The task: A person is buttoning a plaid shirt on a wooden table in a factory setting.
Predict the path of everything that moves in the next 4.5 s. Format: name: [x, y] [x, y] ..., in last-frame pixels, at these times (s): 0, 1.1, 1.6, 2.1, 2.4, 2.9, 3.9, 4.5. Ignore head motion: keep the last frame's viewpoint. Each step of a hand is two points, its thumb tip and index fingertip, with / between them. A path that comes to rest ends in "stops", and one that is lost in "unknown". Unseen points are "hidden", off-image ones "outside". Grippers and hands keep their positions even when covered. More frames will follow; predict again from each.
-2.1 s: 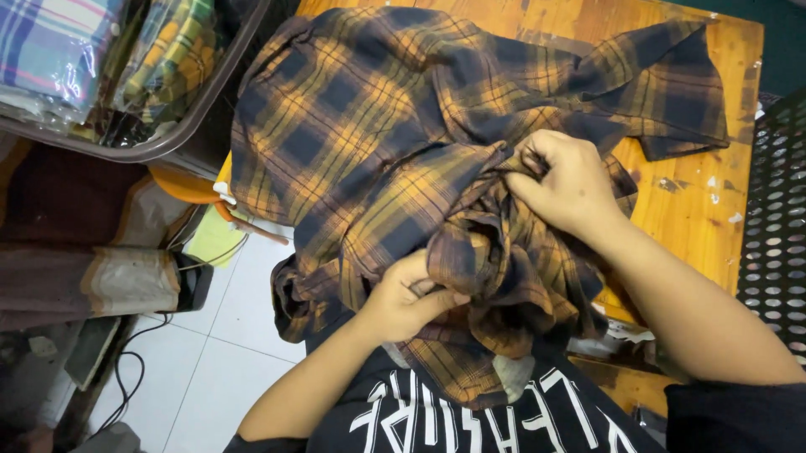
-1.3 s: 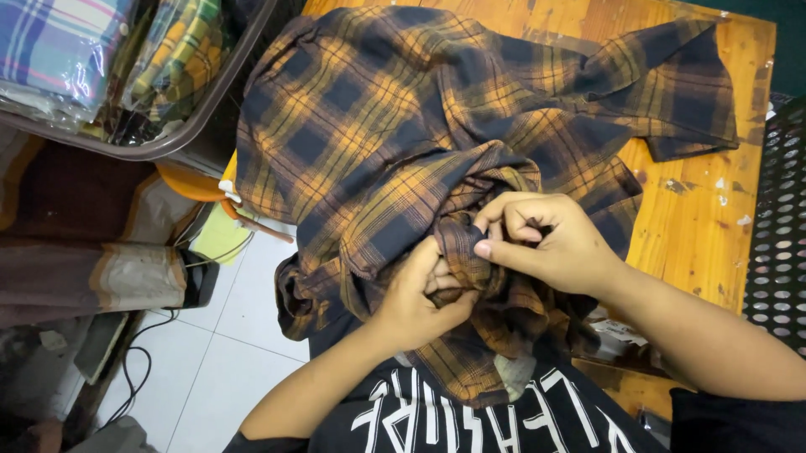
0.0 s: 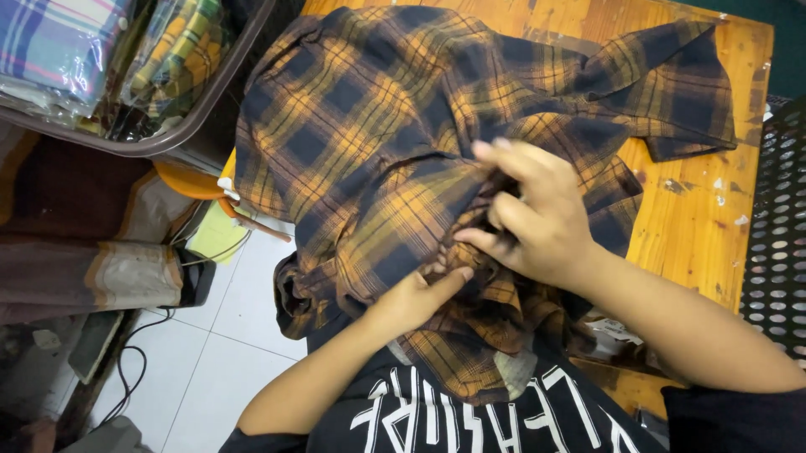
small black thread snips: [504, 214] [524, 265] [525, 268] [529, 268] [525, 263] [533, 258] [625, 203] [525, 254]
left hand: [479, 271]/[460, 277] [449, 280]/[429, 238] [428, 263]/[423, 225] [421, 245]/[412, 231] [455, 269]/[411, 215] [443, 265]/[408, 216] [437, 264]/[413, 214] [436, 265]/[409, 215]
right hand: [455, 228]/[507, 224] [480, 237]/[521, 260] [472, 259]/[520, 270] [472, 266]/[521, 274] [469, 260]/[522, 271] [471, 253]/[534, 269] [554, 220]/[604, 239] [472, 237]/[516, 263]

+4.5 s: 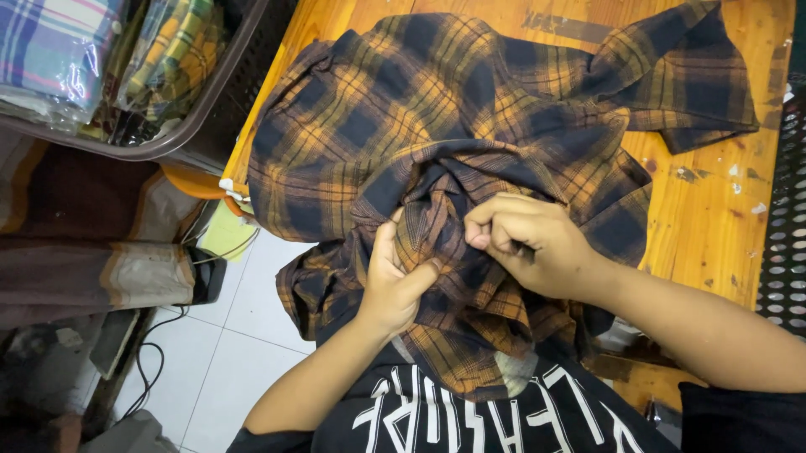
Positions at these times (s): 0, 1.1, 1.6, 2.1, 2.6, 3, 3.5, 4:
small black thread snips: [523, 250] [535, 241] [537, 229] [470, 241] [461, 243] [518, 221] [490, 299] [472, 361]
left hand: [436, 261]/[408, 211] [472, 252]/[455, 251] [453, 246]/[450, 249] [433, 239]/[435, 248] [437, 239]/[436, 248] [362, 257]/[389, 254] [401, 244]/[392, 264] [373, 201]/[385, 219]
right hand: [468, 233]/[514, 259] [478, 221]/[529, 257] [479, 223]/[523, 252] [466, 247]/[470, 235] [464, 241]/[469, 240] [508, 218]/[494, 204] [464, 305]/[468, 280] [461, 323]/[445, 315]

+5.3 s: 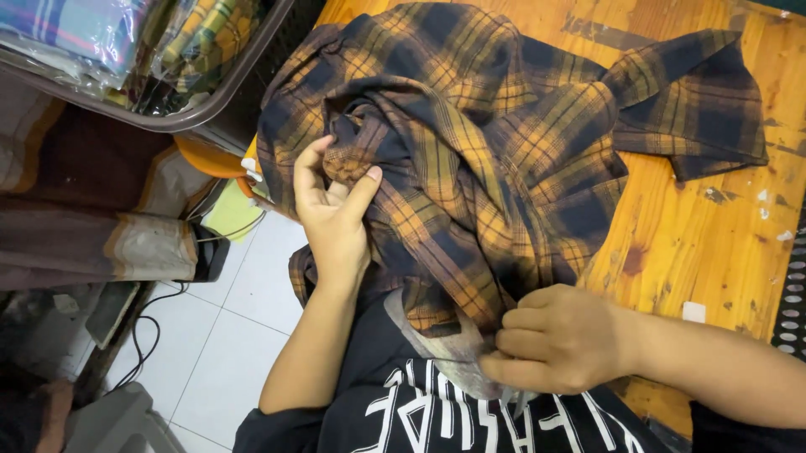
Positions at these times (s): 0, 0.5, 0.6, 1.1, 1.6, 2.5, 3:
orange and navy plaid shirt: [460, 164] [467, 164] [465, 163] [464, 162] [463, 160] [489, 195] [492, 201]
small black thread snips: hidden [529, 387] [553, 333] [516, 255] [574, 212] hidden hidden
left hand: [373, 171]/[330, 143] [368, 165]/[342, 145] [364, 160]/[339, 142] [362, 156]/[332, 138] [379, 174]/[339, 145] [483, 350]/[435, 351] [509, 253]/[469, 185]
right hand: [484, 359]/[492, 361] [506, 407]/[505, 383] [506, 347]/[495, 334] [503, 272]/[494, 229] [531, 220]/[540, 203] [642, 127]/[653, 148] [491, 368]/[540, 336]

